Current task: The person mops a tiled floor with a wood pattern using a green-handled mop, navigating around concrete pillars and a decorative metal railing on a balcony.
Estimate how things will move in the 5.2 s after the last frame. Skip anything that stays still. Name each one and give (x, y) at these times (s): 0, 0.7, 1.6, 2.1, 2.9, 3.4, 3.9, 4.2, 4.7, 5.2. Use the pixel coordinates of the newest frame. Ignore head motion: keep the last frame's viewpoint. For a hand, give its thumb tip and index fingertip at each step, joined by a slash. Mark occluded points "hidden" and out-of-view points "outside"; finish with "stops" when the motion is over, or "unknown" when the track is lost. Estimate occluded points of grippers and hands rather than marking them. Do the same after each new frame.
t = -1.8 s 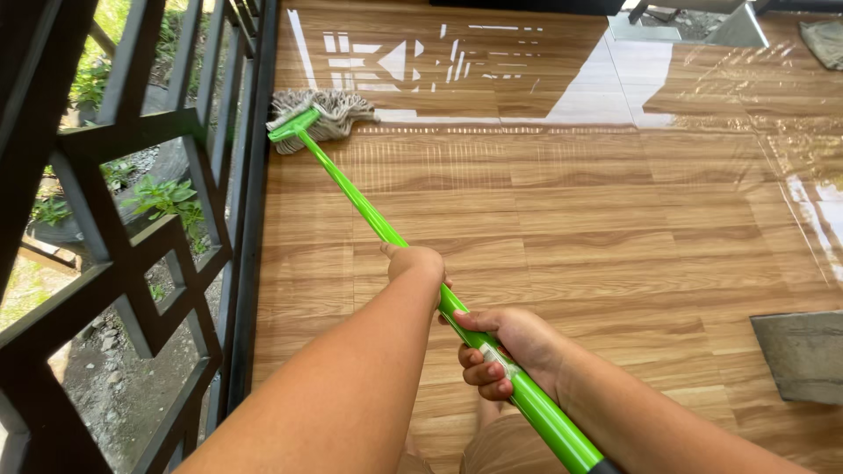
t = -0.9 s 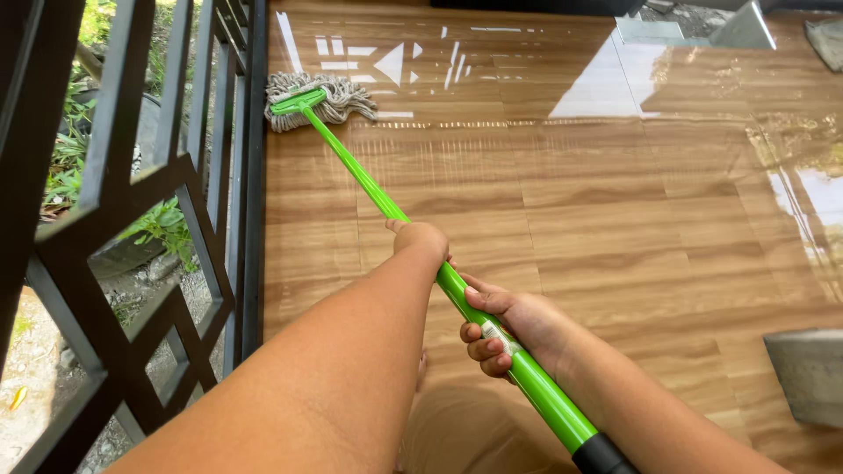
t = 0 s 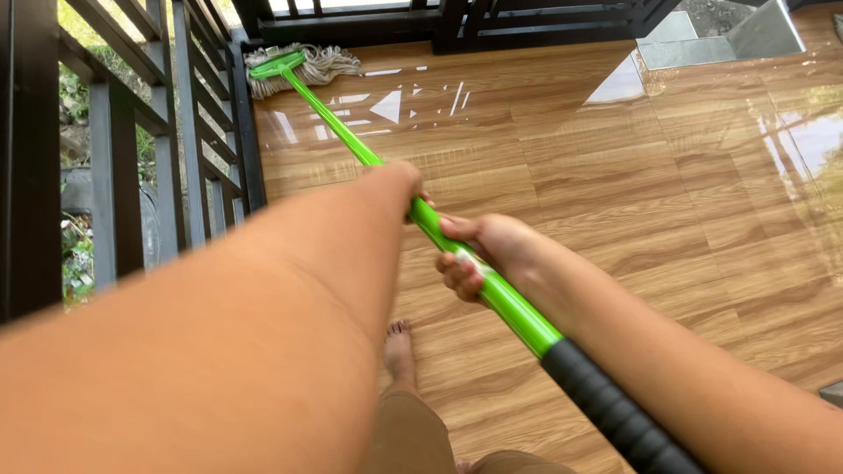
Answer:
green-handled string mop: (362, 151) (421, 251) outside outside outside outside outside outside outside outside
left hand: (362, 171)/(410, 198) (417, 254)/(454, 281) outside outside outside outside outside outside outside outside
right hand: (441, 221)/(426, 216) (524, 363)/(494, 338) outside outside outside outside outside outside outside outside

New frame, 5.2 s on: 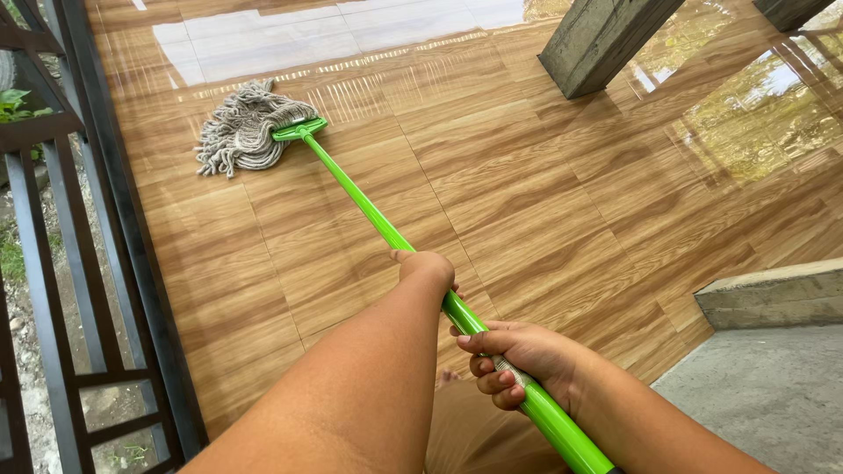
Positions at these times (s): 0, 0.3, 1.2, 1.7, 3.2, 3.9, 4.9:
green-handled string mop: (387, 230) (367, 185) (295, 7) outside outside outside outside
left hand: (393, 246)/(439, 280) (385, 203)/(399, 230) (317, 46)/(345, 79) outside/(290, 4) outside outside (348, 42)/(319, 50)
right hand: (463, 340)/(464, 339) (436, 271)/(434, 277) (345, 31)/(345, 44) outside outside outside (370, 22)/(366, 34)

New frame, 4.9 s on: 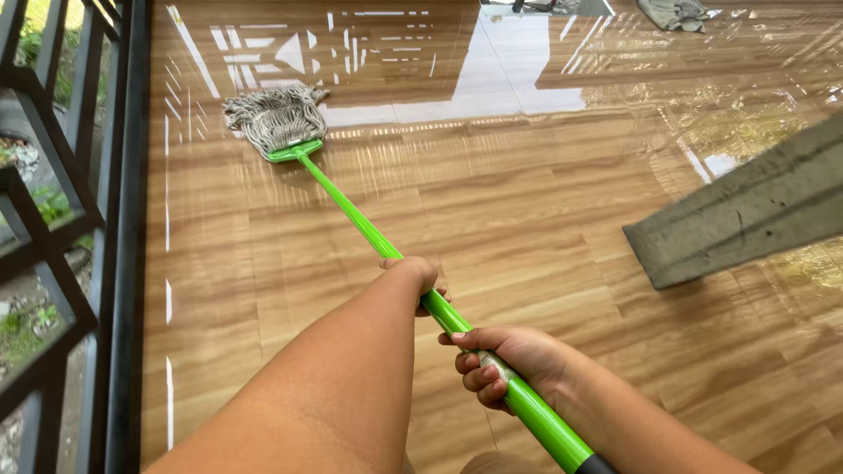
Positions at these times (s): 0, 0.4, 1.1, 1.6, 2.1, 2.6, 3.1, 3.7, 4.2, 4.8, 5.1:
green-handled string mop: (378, 241) (428, 349) outside outside outside outside outside (475, 340) (439, 208) (385, 70) (365, 40)
left hand: (416, 266)/(381, 260) (456, 358)/(424, 356) outside outside outside outside outside (508, 381)/(455, 338) (475, 260)/(427, 227) (419, 132)/(382, 107) (397, 101)/(367, 84)
right hand: (456, 336)/(448, 339) outside outside outside outside outside outside (573, 456)/outside (517, 276)/(496, 285) (437, 105)/(420, 117) (408, 61)/(395, 68)

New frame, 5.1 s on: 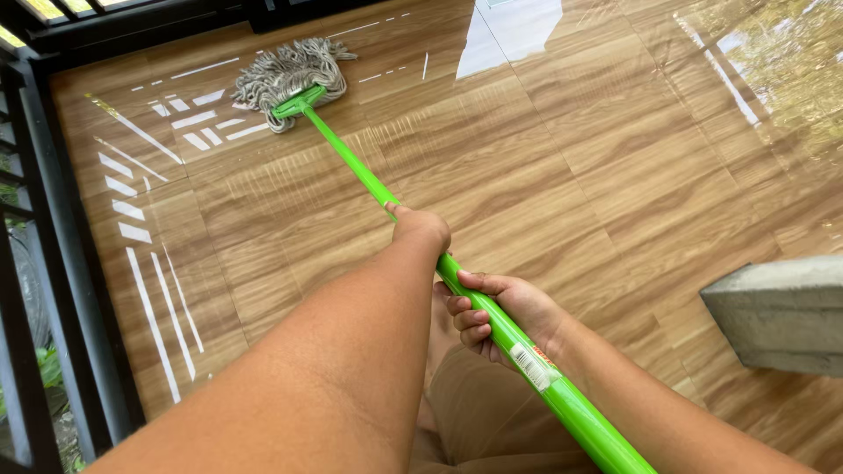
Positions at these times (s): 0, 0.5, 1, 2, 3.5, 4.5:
green-handled string mop: (379, 192) (353, 89) (354, 113) (479, 407) outside outside
left hand: (430, 236)/(384, 209) (412, 144)/(364, 122) (406, 154)/(359, 137) (522, 401)/(460, 377) outside outside
right hand: (463, 274)/(445, 288) (435, 130)/(417, 144) (439, 167)/(423, 184) outside outside outside

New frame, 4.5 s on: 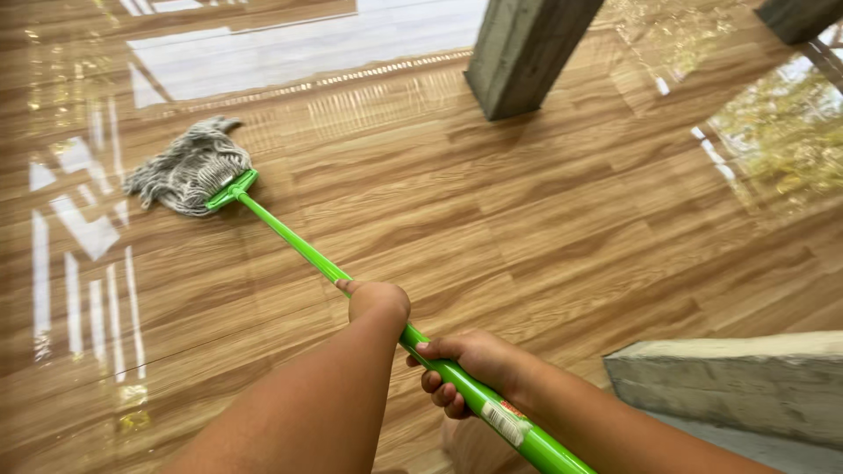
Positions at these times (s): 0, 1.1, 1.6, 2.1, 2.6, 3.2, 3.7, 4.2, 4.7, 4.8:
green-handled string mop: (325, 267) (420, 168) (362, 72) outside outside outside outside outside outside outside
left hand: (386, 298)/(330, 284) (463, 214)/(414, 190) (409, 131)/(369, 111) (384, 56)/(349, 40) outside outside outside outside (338, 5)/(356, 54) (347, 9)/(369, 58)
right hand: (421, 346)/(417, 362) (494, 228)/(481, 244) (418, 111)/(406, 125) (389, 15)/(381, 28) outside outside outside outside outside outside

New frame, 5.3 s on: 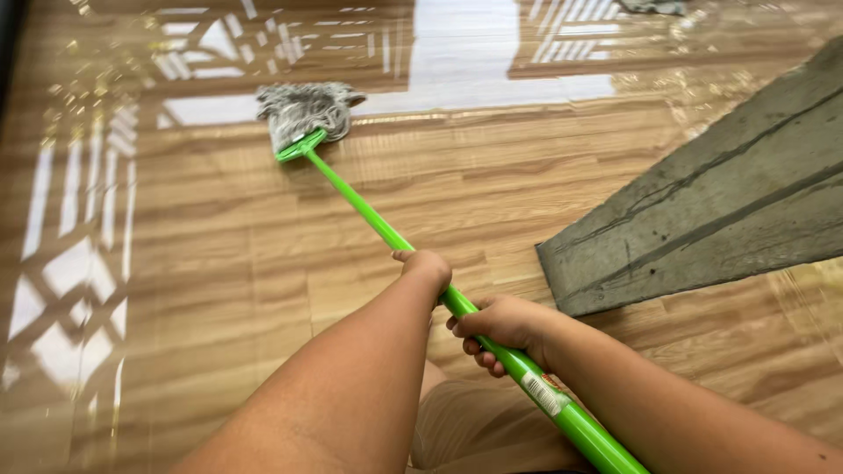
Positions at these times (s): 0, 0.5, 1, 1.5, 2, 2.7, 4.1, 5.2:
green-handled string mop: (389, 233) (297, 403) outside outside outside outside outside outside
left hand: (429, 268)/(384, 256) (359, 399)/(316, 407) outside outside outside outside outside (807, 415)/(794, 409)
right hand: (454, 333)/(452, 334) outside outside outside outside outside outside outside

